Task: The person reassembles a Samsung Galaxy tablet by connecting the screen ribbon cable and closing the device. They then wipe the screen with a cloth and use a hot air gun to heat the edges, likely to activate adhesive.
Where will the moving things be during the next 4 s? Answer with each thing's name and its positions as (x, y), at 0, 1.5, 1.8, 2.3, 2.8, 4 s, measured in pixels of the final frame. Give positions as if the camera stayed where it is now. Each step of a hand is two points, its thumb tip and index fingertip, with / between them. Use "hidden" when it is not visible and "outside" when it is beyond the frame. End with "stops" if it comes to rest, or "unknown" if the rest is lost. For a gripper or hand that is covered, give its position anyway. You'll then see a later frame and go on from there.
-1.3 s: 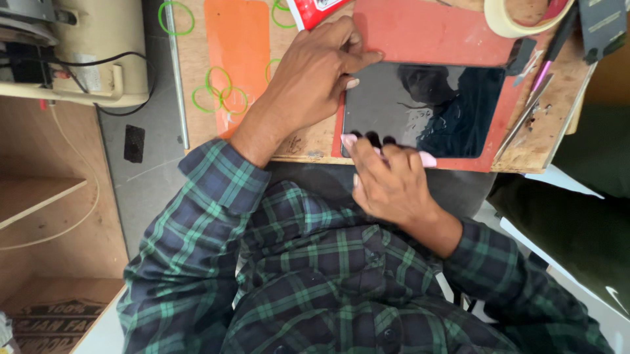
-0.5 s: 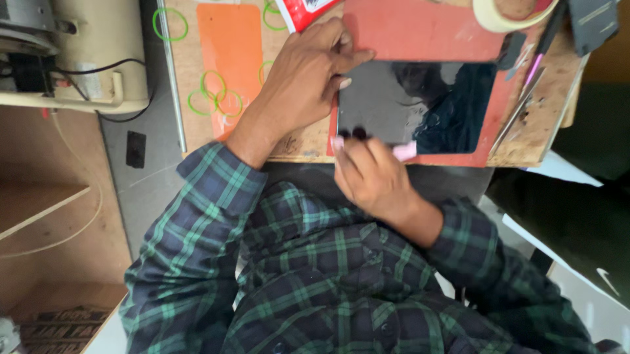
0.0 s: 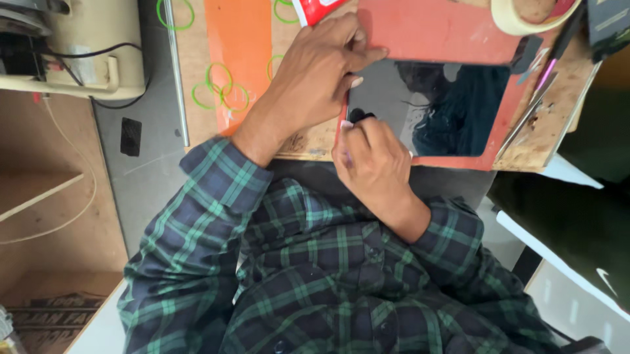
pink cleaning cloth: (348, 127) (387, 153) (353, 143) (387, 147) (455, 136) (409, 160)
left hand: (358, 88)/(385, 52) (353, 83)/(384, 49) (349, 131)/(389, 44) (341, 134)/(387, 45) (342, 145)/(391, 51) (344, 139)/(389, 47)
right hand: (340, 147)/(345, 141) (389, 163)/(381, 152) (370, 160)/(369, 153) (397, 157)/(393, 139) (424, 149)/(434, 127) (422, 160)/(424, 151)

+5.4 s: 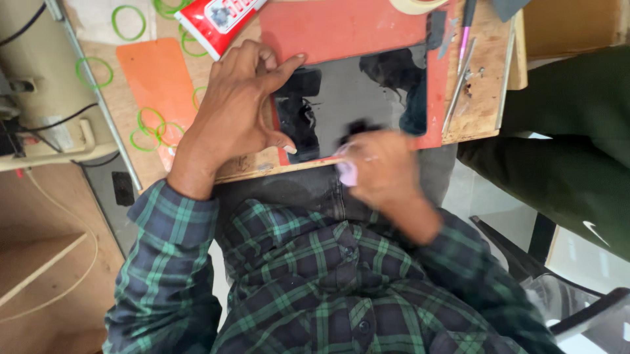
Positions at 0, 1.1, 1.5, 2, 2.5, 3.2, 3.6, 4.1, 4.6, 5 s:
pink cleaning cloth: (346, 167) (387, 140) (405, 131) (416, 127) (408, 111) (414, 122) (354, 120) (356, 87) (297, 98) (292, 73)
left hand: (288, 156)/(302, 61) (291, 149)/(303, 56) (289, 150)/(305, 59) (297, 141)/(316, 48) (290, 143)/(306, 52) (291, 146)/(308, 61) (289, 145)/(299, 55) (285, 174)/(257, 90) (303, 170)/(255, 69) (302, 171)/(252, 66)
right hand: (352, 173)/(346, 159) (381, 148)/(384, 138) (423, 129)/(424, 103) (430, 124)/(434, 87) (421, 93)/(420, 57) (426, 115)/(427, 89) (350, 149)/(350, 126) (325, 138)/(321, 102) (296, 136)/(275, 93) (298, 123)/(277, 81)

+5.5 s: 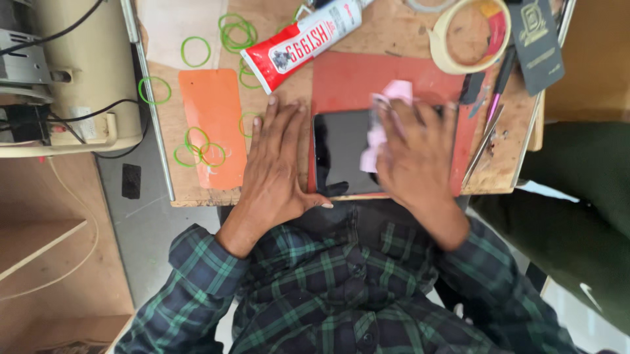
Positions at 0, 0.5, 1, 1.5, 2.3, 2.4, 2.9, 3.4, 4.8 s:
pink cleaning cloth: (384, 113) (415, 99) (414, 88) (419, 96) (301, 97) (310, 99) (445, 103) (458, 133) (537, 104)
small flat black piece: (471, 88) (471, 88) (471, 88) (471, 88) (471, 88) (471, 88) (471, 88) (471, 88) (395, 107)
left hand: (331, 207)/(299, 106) (331, 204)/(309, 112) (332, 203)/(305, 107) (328, 198)/(315, 112) (315, 187)/(298, 102) (326, 201)/(293, 102) (326, 200)/(310, 109) (321, 200)/(312, 112) (393, 111)/(396, 89)
right hand: (371, 144)/(372, 97) (381, 141)/(378, 100) (375, 143)/(386, 94) (397, 149)/(394, 113) (310, 174)/(311, 138) (321, 164)/(323, 125) (399, 164)/(426, 126) (417, 156)/(443, 118) (415, 121)/(426, 88)

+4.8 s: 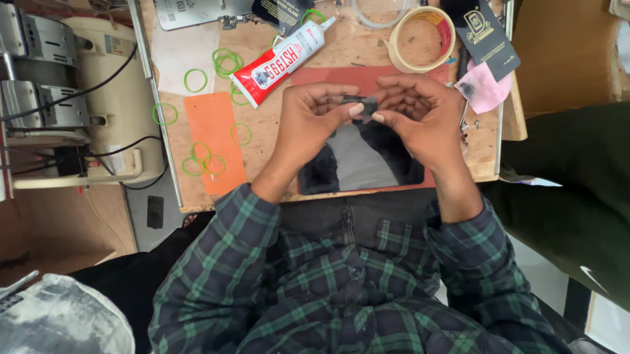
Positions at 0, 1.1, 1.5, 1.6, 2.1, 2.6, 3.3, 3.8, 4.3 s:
small flat black piece: (362, 105) (355, 102) (357, 105) (359, 105) (349, 83) (363, 79) (362, 85) (371, 88) (373, 84)
left hand: (357, 106)/(357, 88) (342, 106)/(345, 92) (346, 110)/(347, 93) (348, 111)/(349, 96) (348, 91)/(348, 75) (355, 117)/(349, 96) (357, 97)/(360, 80) (361, 99)/(365, 89) (362, 94)/(362, 85)
right hand: (377, 113)/(381, 82) (367, 115)/(373, 99) (365, 108)/(371, 98) (366, 106)/(372, 101) (445, 93)/(434, 104) (419, 81)/(420, 77) (397, 94)/(394, 85) (376, 97)/(378, 83) (390, 84)/(389, 80)

